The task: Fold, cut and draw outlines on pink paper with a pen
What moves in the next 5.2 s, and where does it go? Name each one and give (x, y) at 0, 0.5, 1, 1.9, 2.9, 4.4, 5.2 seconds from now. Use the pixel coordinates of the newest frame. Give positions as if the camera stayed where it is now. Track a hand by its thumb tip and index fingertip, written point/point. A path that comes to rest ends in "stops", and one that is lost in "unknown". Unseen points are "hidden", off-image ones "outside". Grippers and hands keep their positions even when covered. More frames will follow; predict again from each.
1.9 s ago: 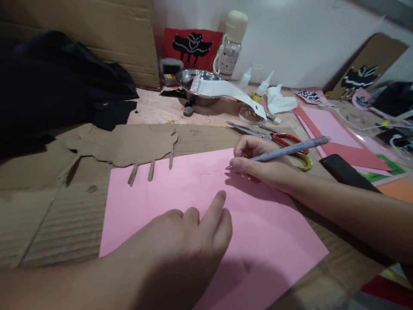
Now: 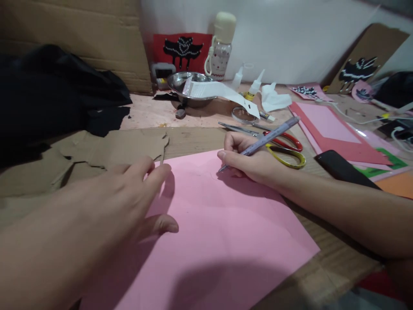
purple pen: (259, 144) (259, 145) (260, 146) (274, 187) (259, 174) (255, 176) (254, 177)
smaller pink paper sheet: (210, 224) (210, 224) (210, 224) (185, 182) (177, 211) (175, 216) (175, 217)
right hand: (214, 153)/(230, 157) (214, 152)/(229, 157) (212, 156)/(230, 158) (218, 170)/(225, 162) (206, 180)/(228, 181) (205, 186)/(224, 187) (212, 196)/(230, 194)

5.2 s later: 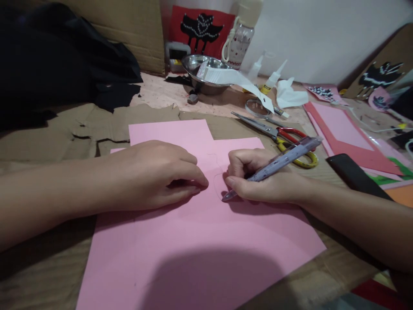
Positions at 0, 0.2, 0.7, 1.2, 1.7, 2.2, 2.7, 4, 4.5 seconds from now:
purple pen: (272, 168) (272, 161) (285, 150) (278, 159) (270, 162) (267, 160) stops
smaller pink paper sheet: (183, 201) (184, 198) (189, 198) (178, 221) stops
left hand: (193, 183)/(204, 191) (193, 163)/(195, 168) (188, 146)/(195, 127) (188, 138)/(197, 137) (192, 178)/(202, 187) (197, 181)/(204, 189) stops
right hand: (222, 184)/(243, 184) (220, 172)/(242, 173) (232, 140)/(241, 155) (223, 155)/(239, 152) (218, 165)/(242, 165) (214, 165)/(237, 166) (216, 158)/(235, 158) (211, 156)/(237, 161) (213, 162)/(237, 162)

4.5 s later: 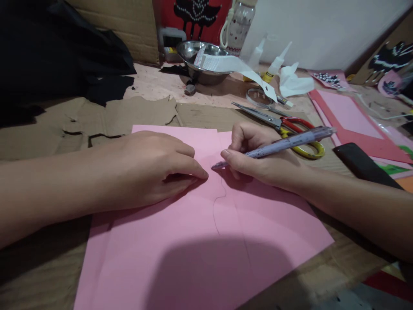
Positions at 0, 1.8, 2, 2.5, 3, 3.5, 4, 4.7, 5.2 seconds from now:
purple pen: (274, 148) (191, 94) (192, 95) (221, 96) (232, 141) (225, 186) (223, 191) (225, 198) (218, 172)
small gray eraser: (190, 90) hidden hidden hidden hidden (213, 170) (212, 171) (213, 160) (213, 154)
left hand: (194, 174)/(206, 185) (198, 182)/(202, 187) stops
right hand: (213, 154)/(238, 154) (196, 95)/(185, 83) (197, 94)/(190, 90) (221, 103)/(204, 94) (230, 142)/(222, 140) (228, 168)/(214, 176) (223, 169)/(216, 175) (223, 170)/(218, 177) (224, 163)/(217, 168)

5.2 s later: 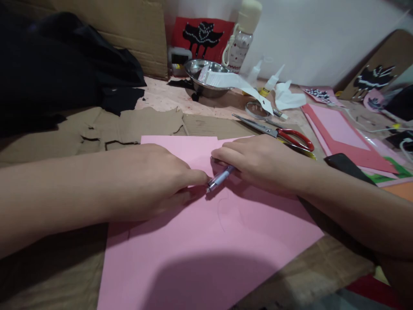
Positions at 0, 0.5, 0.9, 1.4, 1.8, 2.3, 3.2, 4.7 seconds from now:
purple pen: (221, 178) (279, 109) (257, 136) (266, 137) (264, 140) (272, 146) (274, 158) (262, 149)
smaller pink paper sheet: (181, 220) (182, 215) (183, 211) (181, 210) (181, 212) (185, 218) (184, 217) (182, 212)
small gray eraser: (216, 161) (226, 126) (211, 110) stops
right hand: (226, 170)/(220, 174) (237, 118)/(220, 117) (245, 107)/(223, 137) (234, 132)/(232, 145) (231, 132)/(231, 147) (233, 140)/(232, 151) (233, 158)/(240, 162) (217, 155)/(240, 156)

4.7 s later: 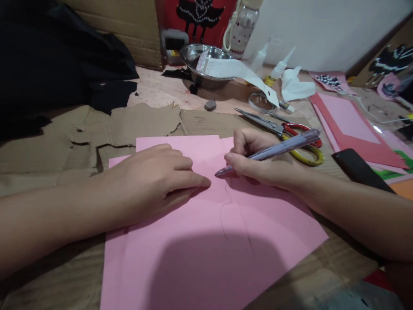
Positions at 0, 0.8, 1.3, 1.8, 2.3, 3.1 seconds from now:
purple pen: (268, 153) (268, 153) (287, 141) (207, 115) (242, 158) (223, 180)
small gray eraser: (210, 105) (210, 105) (210, 105) (215, 127) (222, 159) hidden
right hand: (218, 158)/(243, 159) (216, 160)/(243, 159) (245, 117)/(231, 132) (218, 111)/(206, 109) (229, 161)/(211, 155) (227, 179)/(221, 177)

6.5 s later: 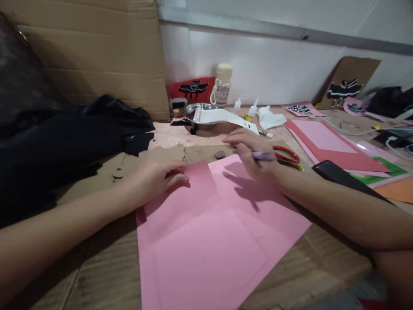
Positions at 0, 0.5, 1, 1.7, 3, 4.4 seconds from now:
purple pen: (259, 156) (242, 176) (240, 175) (240, 174) (238, 169) (244, 174)
smaller pink paper sheet: (203, 228) (195, 236) (190, 235) (184, 234) stops
left hand: (190, 178)/(187, 180) (191, 175)/(204, 168) unknown
right hand: (235, 145)/(221, 146) (206, 187)/(216, 182) (210, 182)/(209, 182) (206, 189)/(225, 181) (204, 185)/(224, 180) (210, 189)/(225, 182)

